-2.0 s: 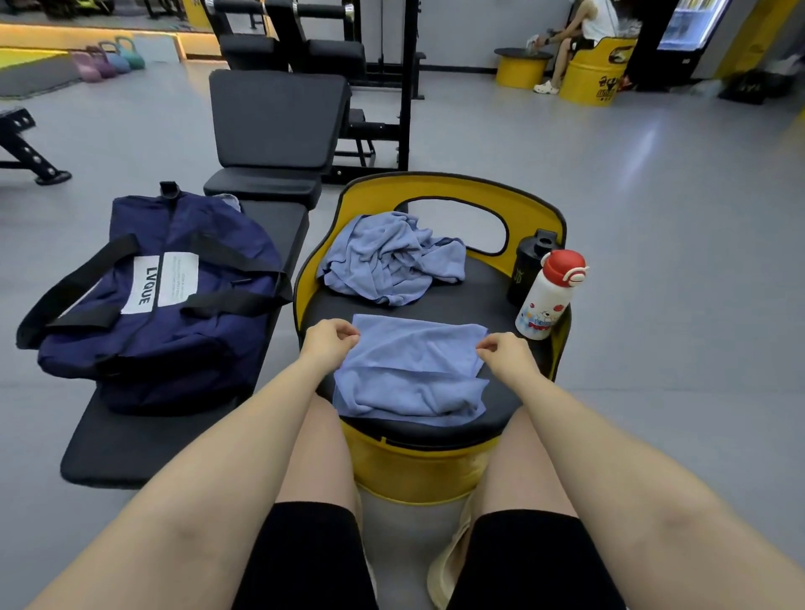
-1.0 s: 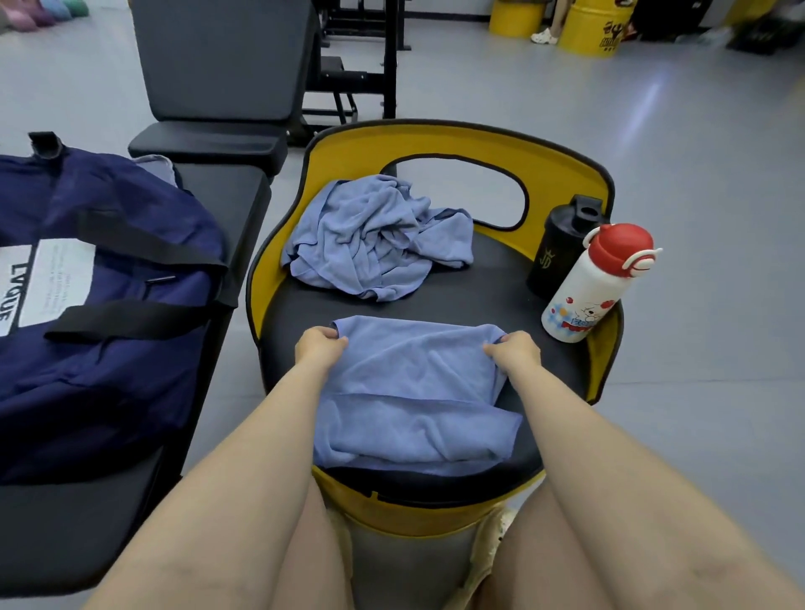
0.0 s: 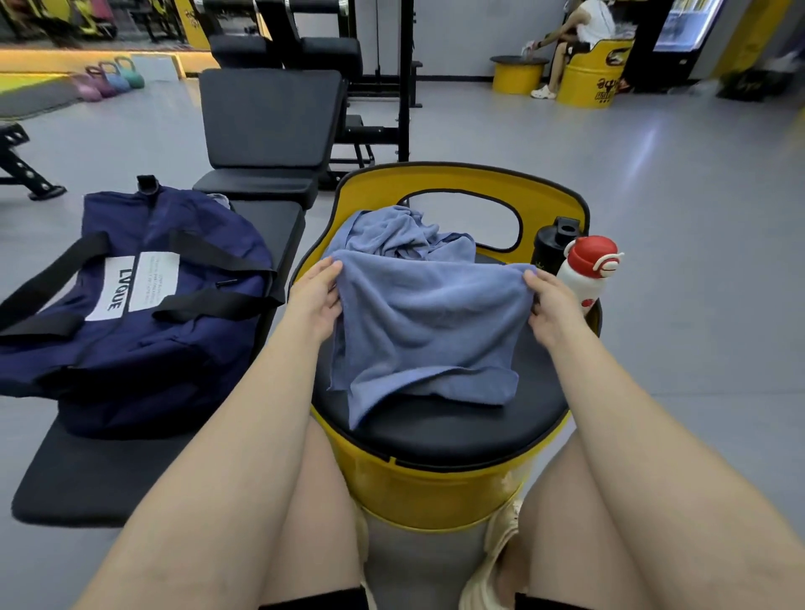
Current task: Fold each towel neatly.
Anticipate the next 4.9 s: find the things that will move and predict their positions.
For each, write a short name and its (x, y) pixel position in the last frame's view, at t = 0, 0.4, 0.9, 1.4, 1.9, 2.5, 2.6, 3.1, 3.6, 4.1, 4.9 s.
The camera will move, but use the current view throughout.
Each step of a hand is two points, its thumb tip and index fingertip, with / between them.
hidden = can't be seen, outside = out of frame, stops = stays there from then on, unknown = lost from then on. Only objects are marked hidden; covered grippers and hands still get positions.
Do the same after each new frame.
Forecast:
blue towel with Yoga Fitness print: (430, 327) (429, 342) (424, 352) (430, 370) (443, 362) (427, 377) (428, 375) (427, 363) (424, 361) (425, 354) (422, 354)
left hand: (343, 263)/(341, 256) (333, 277)/(323, 253) (308, 279)/(303, 254) (309, 283)/(307, 276) (315, 285)/(316, 250) (341, 331)/(328, 283) (347, 329)/(335, 282) (353, 308)/(344, 280) (352, 338)/(342, 333) (343, 395)/(337, 383) (337, 411)/(336, 410)
right hand: (523, 273)/(516, 270) (524, 281)/(540, 252) (525, 280)/(541, 252) (550, 284)/(549, 273) (590, 268)/(576, 259) (506, 325)/(516, 288) (505, 323)/(516, 286) (487, 316)/(497, 287) (465, 328)/(476, 306) (386, 411)/(391, 379) (360, 363)/(367, 391)

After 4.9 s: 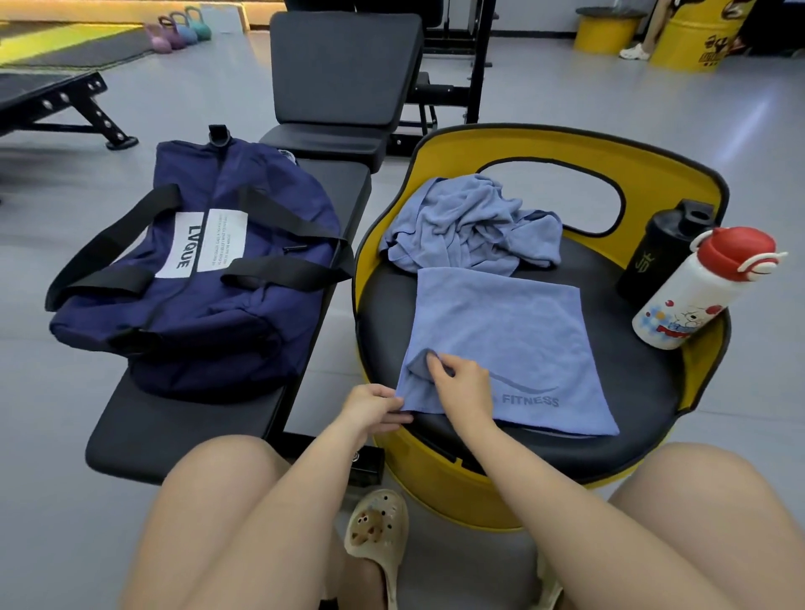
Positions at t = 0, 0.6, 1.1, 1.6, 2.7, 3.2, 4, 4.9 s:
blue towel with Yoga Fitness print: (503, 350) (503, 352) (496, 355) (495, 360) (495, 344) (495, 338) (492, 331) (497, 330)
left hand: (401, 400)/(400, 399) (411, 390)/(413, 391) (410, 343)/(411, 343) (430, 300)/(432, 297) (424, 265)/(424, 258) (432, 285)/(419, 284) (417, 324)/(406, 329) (418, 348)/(412, 360)
right hand: (432, 352)/(440, 386) (449, 403)/(445, 370) (557, 362)/(561, 350) (573, 316)/(586, 310) (578, 290)/(576, 288) (574, 300)/(575, 302) (576, 367)/(574, 366) (582, 384)/(596, 381)

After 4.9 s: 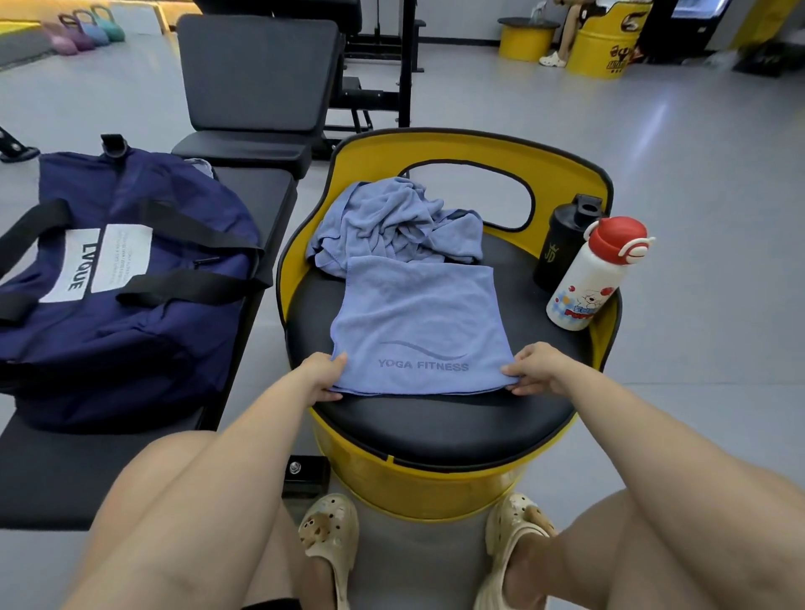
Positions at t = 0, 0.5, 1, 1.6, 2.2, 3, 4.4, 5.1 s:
blue towel with Yoga Fitness print: (421, 327) (428, 335) (435, 365) (432, 365) (433, 377) (437, 383) (433, 353) (436, 366)
left hand: (346, 353)/(343, 364) (345, 392)/(344, 386) (352, 427)/(334, 421) (413, 337)/(411, 312) (394, 343)/(383, 315) (375, 307)/(368, 286) (352, 262)/(348, 261) (330, 319)/(344, 311)
right hand: (502, 370)/(513, 367) (521, 384)/(526, 380) (529, 423)/(544, 423) (443, 328)/(439, 312) (442, 344)/(444, 318) (461, 317)/(464, 295) (502, 272)/(503, 268) (522, 317)/(518, 311)

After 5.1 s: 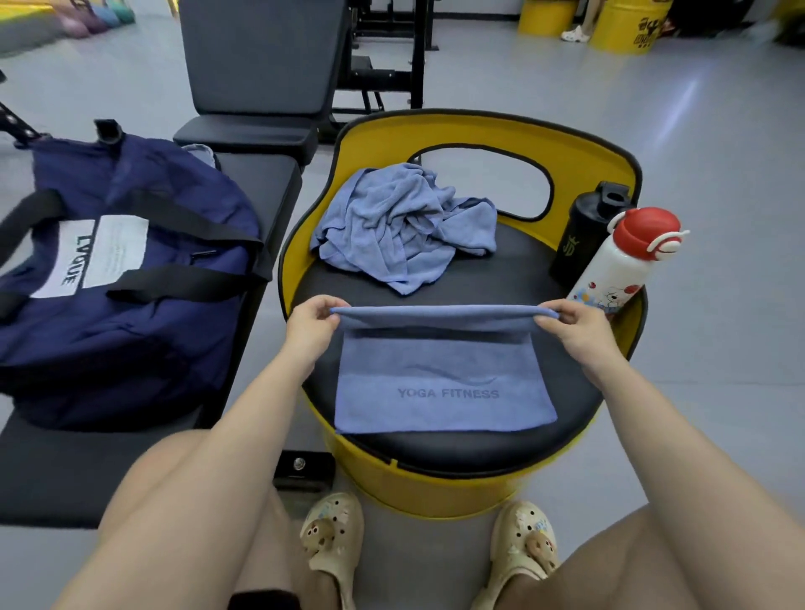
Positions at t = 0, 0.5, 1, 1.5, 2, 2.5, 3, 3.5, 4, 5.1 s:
blue towel with Yoga Fitness print: (443, 367) (445, 385) (442, 387) (441, 388) (443, 386) (442, 387) (442, 386) (414, 384) (436, 379) (464, 383)
left hand: (332, 315)/(346, 307) (329, 378)/(342, 372) (329, 415)/(348, 414) (387, 399)/(389, 378) (421, 374)/(415, 339) (371, 367)/(366, 337) (356, 376)/(339, 378) (330, 351)/(331, 351) (400, 384)/(408, 359) (428, 421)/(458, 367)
right hand: (536, 316)/(533, 310) (556, 381)/(546, 373) (551, 413)/(539, 403) (481, 399)/(477, 380) (447, 372)/(449, 340) (507, 372)/(520, 345) (448, 378)/(456, 345) (408, 382)/(424, 346) (399, 341)/(397, 361) (508, 370)/(509, 366)

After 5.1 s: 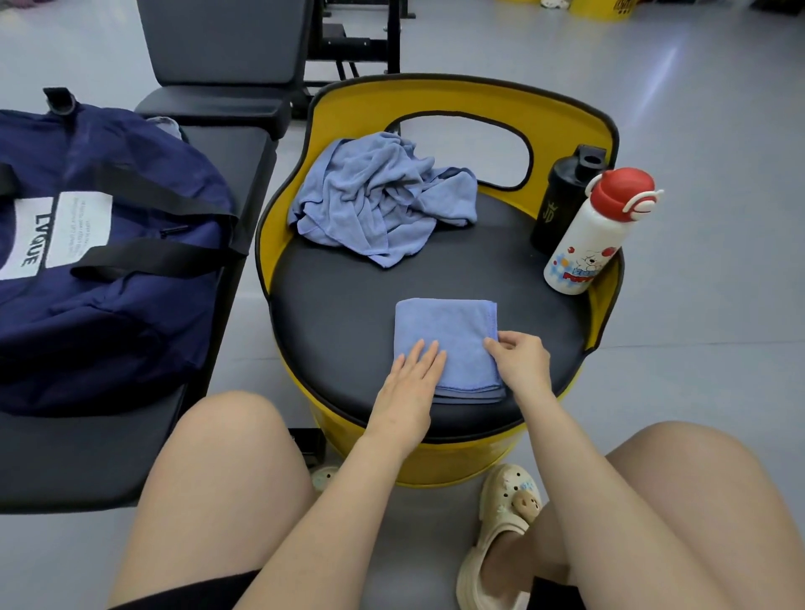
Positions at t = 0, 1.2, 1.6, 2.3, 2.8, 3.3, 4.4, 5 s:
blue towel with Yoga Fitness print: (448, 350) (443, 350) (440, 349) (334, 300) (300, 279) (311, 276) (304, 276) (304, 276)
blue towel: (379, 196) (379, 196) (379, 196) (379, 196) (379, 196) (379, 196) (377, 190) (381, 170)
left hand: (414, 388)/(441, 334) (427, 351)/(415, 317) (421, 352)/(411, 316) (316, 303)/(310, 274) (281, 282)/(274, 255) (298, 257)/(301, 229) (357, 249)/(354, 228) (365, 83)/(373, 93)
right hand: (491, 335)/(491, 332) (452, 347)/(462, 316) (458, 347)/(470, 319) (359, 306)/(362, 279) (322, 285)/(329, 260) (354, 251)/(359, 229) (372, 235)/(378, 242) (389, 85)/(383, 88)

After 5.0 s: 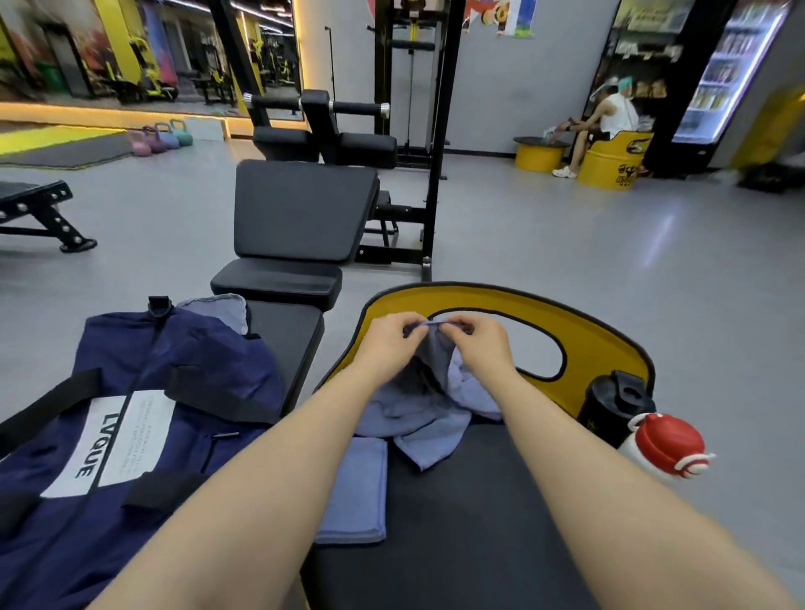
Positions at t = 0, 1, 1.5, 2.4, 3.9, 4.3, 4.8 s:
blue towel: (428, 390) (571, 275) (648, 140) (601, 328) (466, 570) (455, 604) (448, 609)

